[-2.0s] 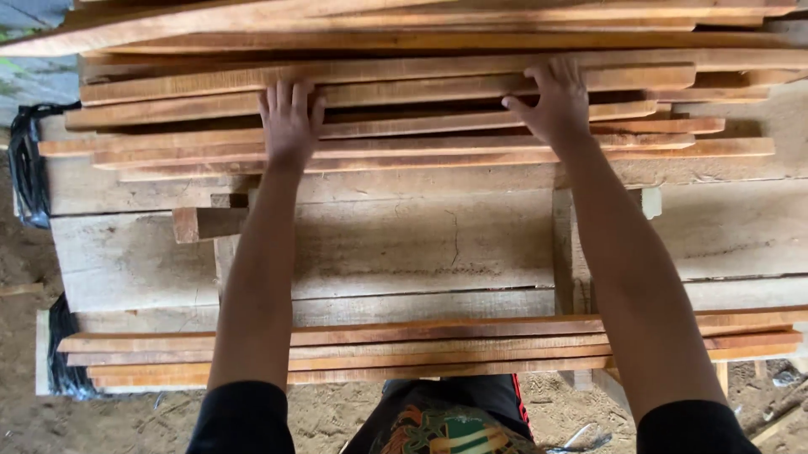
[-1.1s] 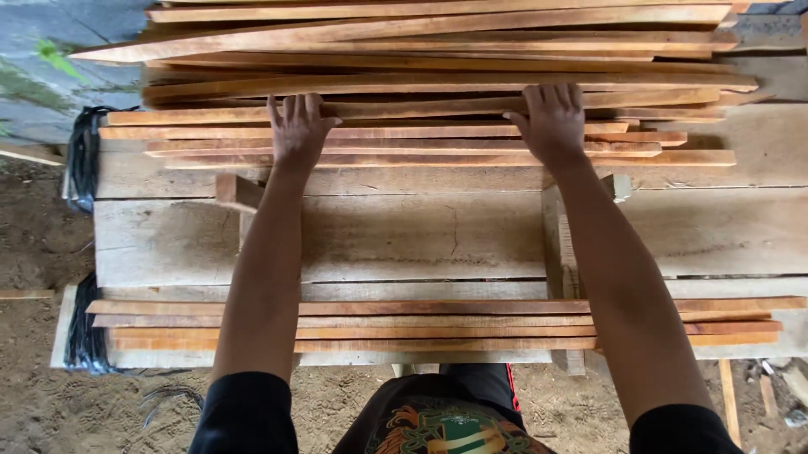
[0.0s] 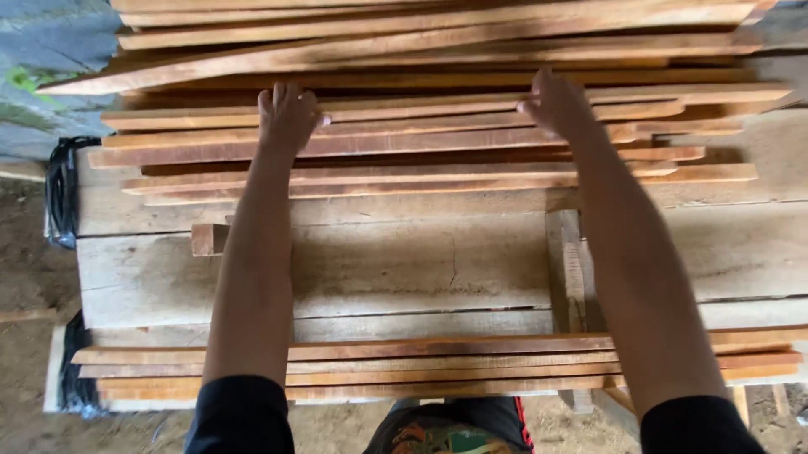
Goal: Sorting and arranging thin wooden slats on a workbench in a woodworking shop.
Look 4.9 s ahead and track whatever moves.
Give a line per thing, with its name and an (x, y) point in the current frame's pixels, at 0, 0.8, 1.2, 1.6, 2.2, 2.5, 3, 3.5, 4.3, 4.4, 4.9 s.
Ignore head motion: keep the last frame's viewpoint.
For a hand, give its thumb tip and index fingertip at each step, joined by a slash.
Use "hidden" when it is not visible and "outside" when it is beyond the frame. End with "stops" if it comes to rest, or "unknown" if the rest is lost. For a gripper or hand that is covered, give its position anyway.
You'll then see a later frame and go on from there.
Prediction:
thin brown wooden slat: (448, 103) (437, 249) (448, 255) (450, 255) (448, 270) (454, 286) (454, 307) (448, 312) (452, 337) stops
left hand: (318, 111)/(306, 106) (311, 278)/(264, 258) (340, 260)/(317, 242) (341, 260)/(327, 236) (339, 263)/(334, 248) (336, 271)/(328, 262) (336, 304)/(328, 302) (338, 307)/(329, 301) (348, 323)/(342, 321) (348, 322)/(341, 320) (346, 301)/(340, 318)
right hand: (522, 103)/(539, 89) (523, 232)/(559, 214) (503, 258)/(526, 239) (514, 245)/(519, 235) (513, 272)/(515, 249) (521, 281)/(524, 274) (511, 299)/(525, 293) (506, 301)/(519, 289) (529, 300)/(535, 308) (528, 301)/(534, 311) (525, 292)/(531, 312)

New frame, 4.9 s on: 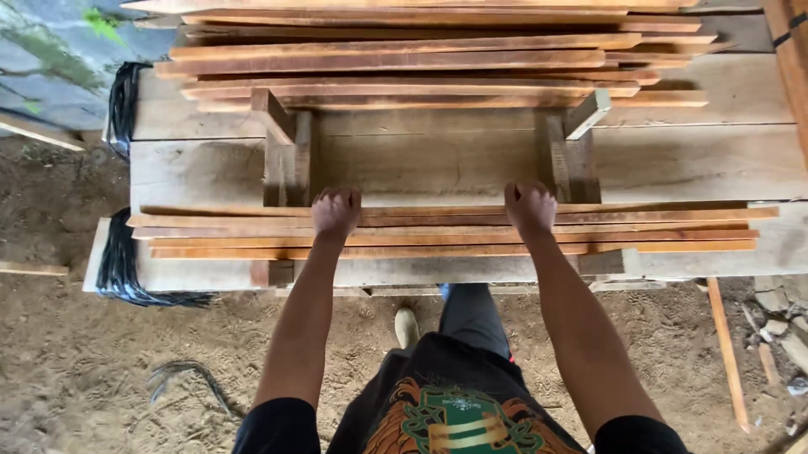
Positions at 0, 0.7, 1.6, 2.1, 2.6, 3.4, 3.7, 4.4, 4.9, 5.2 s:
thin golden wooden slat: hidden hidden hidden hidden hidden hidden hidden hidden (444, 22) (443, 38)
wide pinkish wooden slat: hidden hidden outside (447, 13) (458, 63) stops
left hand: (355, 191)/(350, 207) (362, 154)/(355, 160) (347, 14)/outside (372, 29)/(337, 1) (352, 0)/(335, 15) outside (375, 6)/(340, 0) (378, 12)/(364, 22) (369, 23)/(347, 37) (363, 52)/(350, 29)
right hand: (512, 185)/(517, 203) (503, 136)/(511, 147) (502, 18)/outside (493, 30)/outside outside/(529, 2) outside outside outside/(502, 12) (483, 19)/(507, 14) (480, 57)/(504, 37)

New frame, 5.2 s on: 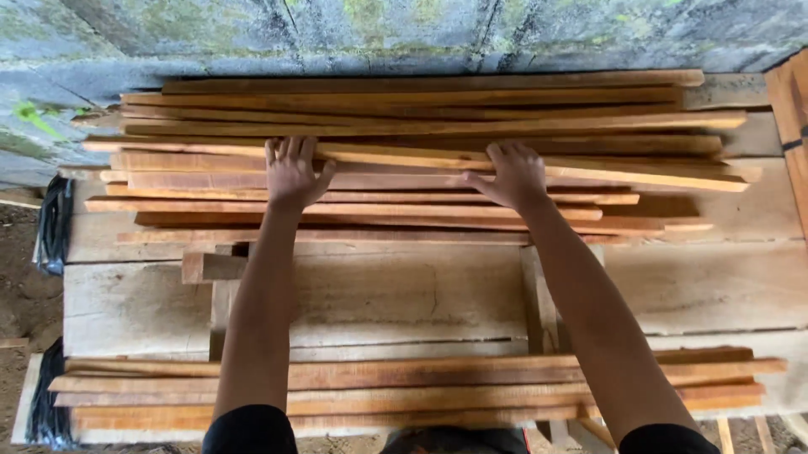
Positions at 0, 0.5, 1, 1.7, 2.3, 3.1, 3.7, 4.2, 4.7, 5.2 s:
thin golden wooden slat: (423, 156) (409, 197) (407, 305) (421, 299) (422, 302) (429, 307) (420, 338) (420, 354) (415, 371) (416, 379)
left hand: (331, 165)/(315, 142) (320, 202)/(310, 174) (296, 275)/(265, 258) (325, 289)/(315, 272) (328, 284)/(322, 270) (329, 281)/(321, 274) (317, 310)/(315, 303) (324, 323)/(312, 313) (319, 333)/(317, 328) (320, 340)/(316, 335)
right hand: (466, 181)/(494, 159) (501, 207)/(506, 188) (482, 290)/(521, 272) (476, 293)/(494, 275) (485, 287)/(498, 276) (489, 297)/(503, 273) (487, 315)/(497, 309) (479, 333)/(489, 315) (482, 340)/(485, 343) (460, 352)/(486, 353)

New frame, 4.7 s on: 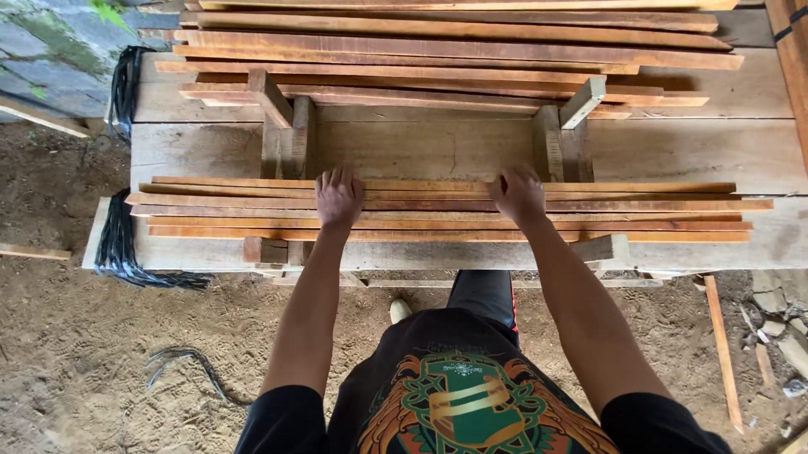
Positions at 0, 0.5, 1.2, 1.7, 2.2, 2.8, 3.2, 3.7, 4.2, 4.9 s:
thin orange wooden slat: hidden hidden (460, 47) (460, 47) (456, 52) (460, 23) (447, 121) (437, 128) (439, 134) (445, 145)
left hand: (355, 180)/(352, 179) (357, 182)/(353, 181) (355, 177)/(350, 179) (345, 121)/(340, 131) (358, 63)/(346, 45) (329, 29)/(317, 18) (348, 137)/(324, 128) (354, 142)/(333, 127) (346, 134)/(339, 128) (343, 153)/(338, 142)
right hand: (498, 180)/(501, 182) (479, 185)/(502, 184) (496, 173)/(508, 182) (514, 114)/(520, 120) (517, 65)/(526, 39) (542, 23)/(561, 6) (502, 127)/(510, 106) (486, 138)/(498, 122) (492, 128)/(501, 123) (496, 151)/(504, 139)

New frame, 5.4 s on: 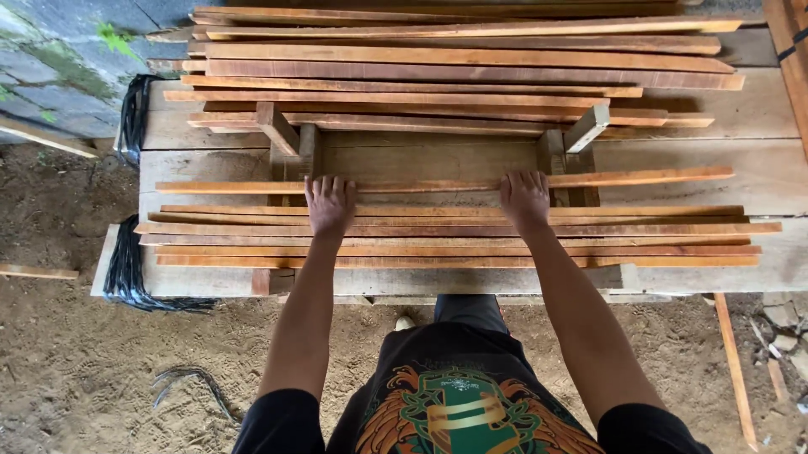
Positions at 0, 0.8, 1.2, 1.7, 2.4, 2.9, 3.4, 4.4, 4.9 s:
thin orange wooden slat: (446, 185) (446, 193) (445, 194) (448, 196) (446, 204) stops
thin knotted wooden slat: hidden hidden hidden hidden (464, 47) (464, 47) (458, 64) (461, 159) (460, 172)
left hand: (355, 182)/(343, 184) (353, 203)/(342, 186) (353, 203)/(343, 186) (358, 202)/(348, 186) (353, 182)/(342, 191) (365, 90)/(355, 78) (362, 90)/(358, 68) (365, 176)/(355, 159) (373, 173)/(361, 166)
right hand: (503, 176)/(508, 182) (493, 199)/(508, 189) (483, 211)/(506, 190) (488, 209)/(512, 187) (515, 167)/(525, 181) (519, 80)/(520, 71) (510, 86)/(519, 64) (505, 174)/(520, 156) (508, 174)/(518, 178)

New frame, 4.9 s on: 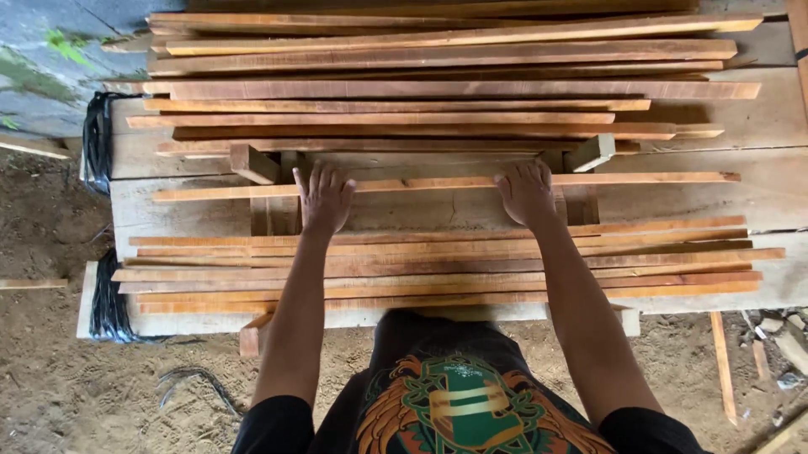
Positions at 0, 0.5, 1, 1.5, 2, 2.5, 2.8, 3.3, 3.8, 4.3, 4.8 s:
thin knotted wooden slat: (446, 183) (448, 188) (450, 216) (444, 208) (440, 209) (439, 208) (443, 206) (440, 210) (434, 187) (436, 178) (439, 160)
left hand: (354, 182)/(342, 173) (355, 195)/(340, 182) (356, 202)/(351, 204) (382, 223)/(369, 197) (385, 223)/(372, 197) (383, 222)/(369, 196) (383, 218)/(369, 193) (371, 223)/(364, 200) (370, 192)/(365, 172) (353, 182)/(347, 172) (355, 182)/(345, 156)
right hand: (496, 179)/(506, 181) (495, 187)/(505, 169) (502, 193)/(508, 204) (474, 211)/(482, 192) (478, 208)/(484, 202) (464, 228)/(486, 207) (460, 244)/(486, 207) (473, 216)/(484, 203) (485, 191)/(486, 169) (483, 172)/(505, 160) (499, 178)/(510, 149)

